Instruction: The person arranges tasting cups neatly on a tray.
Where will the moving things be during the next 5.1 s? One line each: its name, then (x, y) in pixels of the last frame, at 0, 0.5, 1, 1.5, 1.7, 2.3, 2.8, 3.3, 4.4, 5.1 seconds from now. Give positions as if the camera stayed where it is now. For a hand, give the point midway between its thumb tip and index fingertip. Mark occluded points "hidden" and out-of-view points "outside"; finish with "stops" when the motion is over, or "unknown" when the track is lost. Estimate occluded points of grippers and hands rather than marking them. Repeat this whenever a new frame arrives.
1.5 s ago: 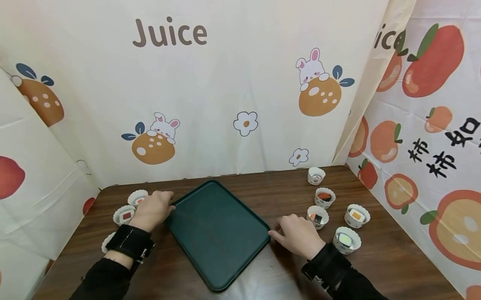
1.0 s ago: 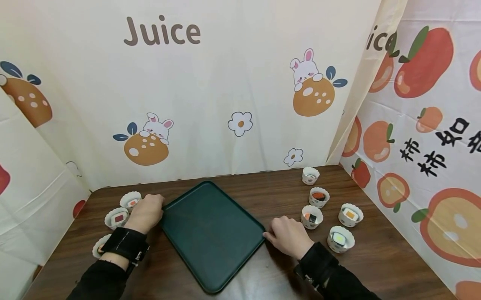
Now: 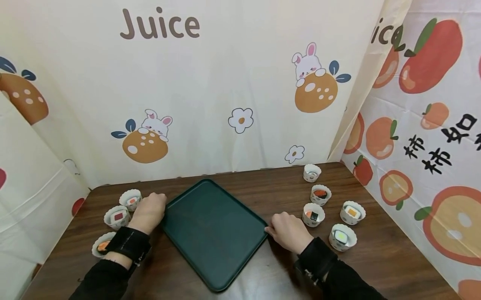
dark green tray: (214, 232) (216, 230) (217, 228) (217, 226) (217, 225) (218, 224) (219, 224) (219, 224) (220, 221) (225, 220)
left hand: (159, 209) (161, 212) (159, 215) (157, 220) (156, 224) (159, 230) (160, 234) (160, 233) (164, 228) (170, 239)
right hand: (273, 235) (274, 229) (273, 219) (271, 213) (271, 210) (270, 205) (270, 203) (270, 212) (270, 218) (269, 206)

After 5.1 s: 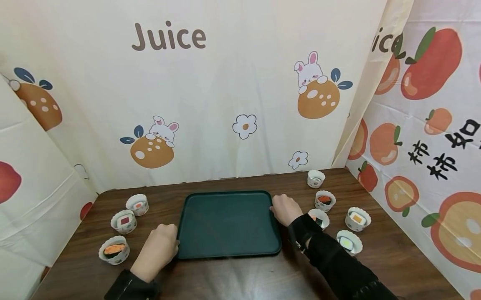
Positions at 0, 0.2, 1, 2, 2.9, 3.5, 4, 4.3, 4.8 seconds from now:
left hand: (175, 243) (178, 247) (181, 248) (178, 243) (145, 198) (138, 199) (137, 201) (138, 200) (141, 199)
right hand: (273, 211) (274, 209) (276, 208) (277, 210) (268, 223) (271, 234) (273, 238) stops

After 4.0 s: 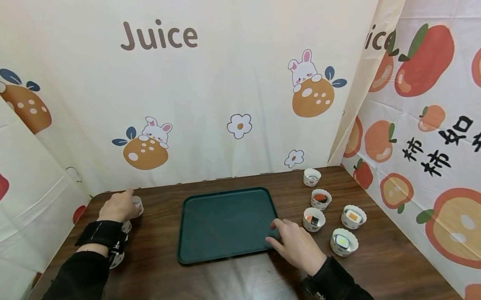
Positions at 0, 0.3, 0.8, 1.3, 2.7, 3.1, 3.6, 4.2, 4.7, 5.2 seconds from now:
white cup with salmon maki roll: (135, 206) (135, 206) (138, 207) (144, 203) (195, 225) (210, 232) (228, 236) (232, 235) stops
left hand: (131, 203) (132, 203) (135, 202) (143, 200) (200, 225) (215, 233) (233, 237) (236, 236) (231, 236) (229, 237)
right hand: (269, 238) (269, 239) (269, 240) (268, 240) (260, 234) (253, 233) (243, 235) (241, 239) (238, 238) (234, 238)

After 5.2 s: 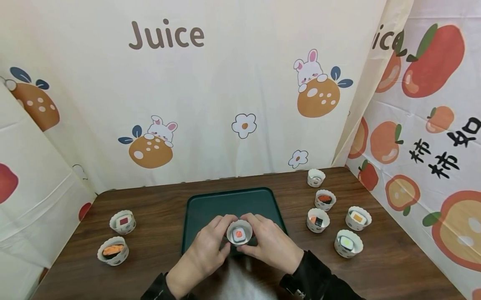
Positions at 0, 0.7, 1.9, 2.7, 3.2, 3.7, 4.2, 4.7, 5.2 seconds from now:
white cup with salmon maki roll: (239, 233) (239, 233) (207, 204) (198, 200) stops
left hand: (233, 236) (231, 234) (171, 206) (166, 203) (163, 203) (167, 206) (176, 211) (160, 214) (128, 215)
right hand: (238, 237) (235, 236) (205, 206) (202, 196) (202, 198) (207, 200) (220, 204) (231, 212) (241, 227)

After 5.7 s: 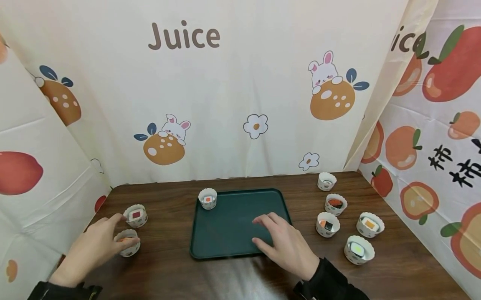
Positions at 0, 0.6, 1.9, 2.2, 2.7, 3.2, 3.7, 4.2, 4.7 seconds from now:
white cup with orange-topped gunkan sushi: (128, 243) (127, 243) (158, 227) (186, 223) (224, 227) (239, 230) (241, 229) (245, 227) (247, 229)
left hand: (128, 232) (126, 242) (160, 227) (188, 224) (228, 230) (243, 234) (242, 232) (238, 230) (237, 234)

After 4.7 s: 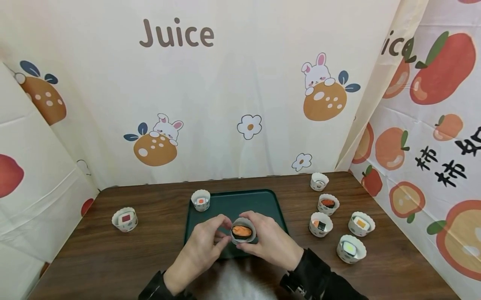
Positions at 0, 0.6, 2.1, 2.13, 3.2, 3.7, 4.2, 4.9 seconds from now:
white cup with orange-topped gunkan sushi: (243, 232) (236, 219) (222, 198) stops
left hand: (231, 236) (215, 221) (180, 202) (180, 202) (179, 203) (180, 202) (182, 204) (184, 212)
right hand: (238, 235) (231, 221) (221, 198) (221, 198) (220, 196) (220, 197) (223, 198) (236, 205)

